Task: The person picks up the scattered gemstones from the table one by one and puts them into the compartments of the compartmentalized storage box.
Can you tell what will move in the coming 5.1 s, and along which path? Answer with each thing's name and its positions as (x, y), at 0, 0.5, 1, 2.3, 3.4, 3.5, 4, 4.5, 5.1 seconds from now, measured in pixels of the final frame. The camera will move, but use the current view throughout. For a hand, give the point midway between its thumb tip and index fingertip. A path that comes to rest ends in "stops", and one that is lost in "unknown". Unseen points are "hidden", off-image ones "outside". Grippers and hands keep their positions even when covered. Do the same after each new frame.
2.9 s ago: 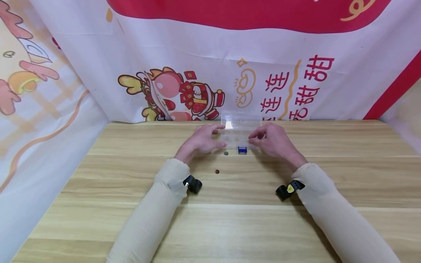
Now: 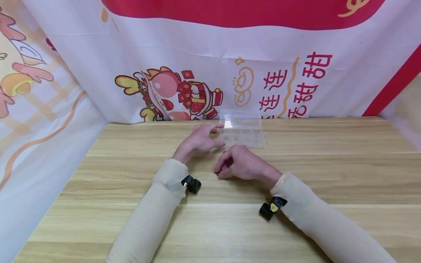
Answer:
red round gemstone: (217, 174) (224, 167) (231, 155) (237, 137) (236, 139) (236, 139) hidden hidden hidden
right hand: (214, 175) (221, 168) (228, 155) (234, 138) (233, 139) (234, 139) (232, 138) (223, 150) (222, 156)

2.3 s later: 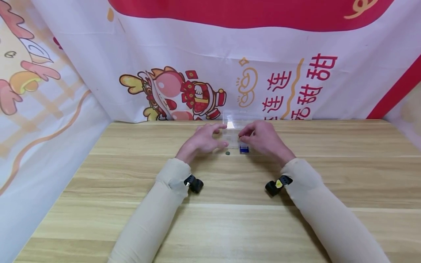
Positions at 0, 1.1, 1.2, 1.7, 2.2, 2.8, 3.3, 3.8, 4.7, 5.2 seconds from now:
right hand: (237, 138) (236, 139) (236, 140) (235, 139) (226, 150) (224, 157) (225, 157) (226, 148) (223, 140) (224, 141)

